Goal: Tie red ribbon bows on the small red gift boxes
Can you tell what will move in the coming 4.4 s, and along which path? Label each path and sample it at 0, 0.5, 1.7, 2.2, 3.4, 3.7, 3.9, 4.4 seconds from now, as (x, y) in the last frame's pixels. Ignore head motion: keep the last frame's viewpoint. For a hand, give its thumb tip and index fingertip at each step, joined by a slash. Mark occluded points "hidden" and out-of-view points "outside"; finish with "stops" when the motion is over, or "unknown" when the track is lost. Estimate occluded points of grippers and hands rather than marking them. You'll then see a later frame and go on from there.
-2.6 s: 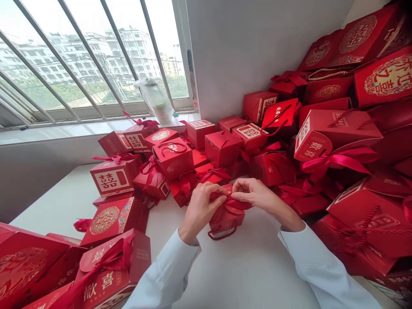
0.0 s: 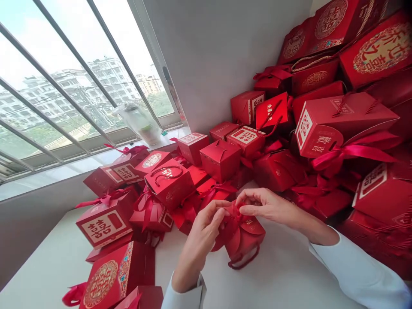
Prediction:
small red gift box with ribbon bow: (242, 234) (241, 235) (242, 234) (243, 236) (246, 225) (243, 226) (245, 226) (240, 232)
left hand: (226, 209)/(231, 208) (226, 212)/(227, 203) (241, 217)/(240, 221) (240, 218)/(238, 223) (242, 221)/(240, 226) stops
right hand: (237, 211)/(236, 210) (244, 215)/(250, 220) (242, 204)/(246, 211) (245, 199)/(247, 200) (234, 249)/(228, 260) (237, 254)/(228, 260) (235, 251)/(229, 263) (240, 270)/(240, 282)

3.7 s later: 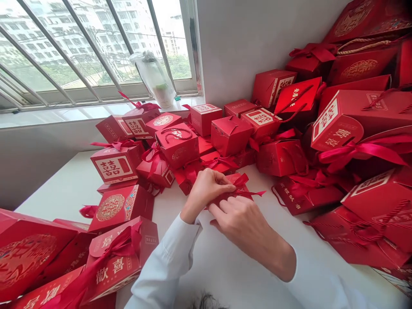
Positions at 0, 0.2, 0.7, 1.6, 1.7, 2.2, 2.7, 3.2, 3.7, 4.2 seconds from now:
small red gift box with ribbon bow: (236, 192) (237, 193) (231, 196) (231, 201) stops
left hand: (236, 188)/(231, 192) (235, 188)/(231, 192) (235, 188)/(232, 193) (226, 180)/(231, 176) (224, 180)/(229, 173) (222, 181)/(223, 169) (215, 173)/(211, 165) (218, 198)/(212, 196) (215, 200)/(217, 193) (215, 216)/(222, 217)
right hand: (225, 211)/(216, 214) (224, 209)/(216, 217) (224, 223)/(222, 230) (238, 186)/(232, 183) (239, 187)/(231, 188) (246, 189)/(235, 192) (249, 188)/(238, 180) (214, 190)/(226, 190) (220, 185)/(228, 186) (226, 179)/(221, 173)

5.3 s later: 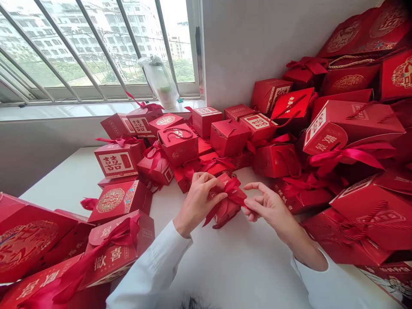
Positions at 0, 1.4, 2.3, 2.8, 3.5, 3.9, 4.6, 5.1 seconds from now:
left hand: (226, 193)/(224, 192) (218, 188)/(213, 193) (212, 190)/(216, 189) (216, 186)/(224, 187) (210, 183)/(214, 184) (212, 184)/(209, 197) (210, 185)/(203, 198) (211, 187)/(206, 202)
right hand: (244, 198)/(245, 191) (229, 186)/(241, 191) (233, 189)/(245, 195) (233, 192)/(244, 196) (229, 187)/(237, 193) (229, 189)/(236, 194) (230, 191)/(239, 196) (230, 190)/(242, 193)

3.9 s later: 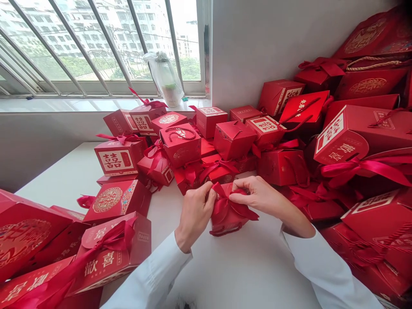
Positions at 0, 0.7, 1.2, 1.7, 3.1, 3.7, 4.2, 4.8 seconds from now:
left hand: (214, 189)/(210, 203) (212, 190)/(204, 203) (213, 191)/(207, 208) (212, 192)/(206, 210) (211, 194)/(208, 212) (209, 191)/(214, 193) (208, 192)/(214, 187) (226, 199)/(231, 199)
right hand: (231, 195)/(239, 202) (233, 198)/(242, 203) (232, 196)/(246, 201) (236, 188)/(256, 195) (231, 189)/(251, 194) (234, 191)/(248, 191) stops

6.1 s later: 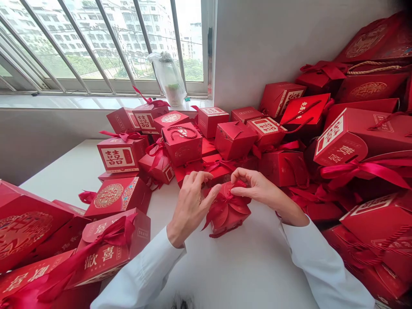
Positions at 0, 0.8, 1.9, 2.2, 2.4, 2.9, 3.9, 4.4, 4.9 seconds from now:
small red gift box with ribbon bow: (228, 210) (227, 212) (227, 210) (228, 211) (229, 212) (228, 212) (229, 208) (224, 221) (216, 217)
left hand: (219, 184)/(215, 182) (218, 194)/(216, 189) (212, 189)/(210, 189) (219, 192)/(223, 190) (227, 200)/(233, 202) (222, 199)/(231, 199) (236, 229)/(217, 177) (210, 253)/(198, 198) (233, 250)/(190, 197)
right hand: (231, 190)/(233, 186) (226, 195)/(226, 196) (243, 181)/(242, 175) (243, 199)/(238, 183) (251, 206)/(250, 196) (259, 238)/(260, 241) (262, 213)/(260, 207) (248, 258)/(238, 223) (221, 244)/(231, 206)

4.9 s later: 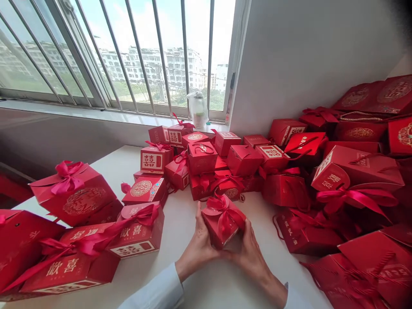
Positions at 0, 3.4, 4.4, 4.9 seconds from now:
small red gift box with ribbon bow: (222, 221) outside outside outside
left hand: (234, 252)/(203, 199) outside unknown

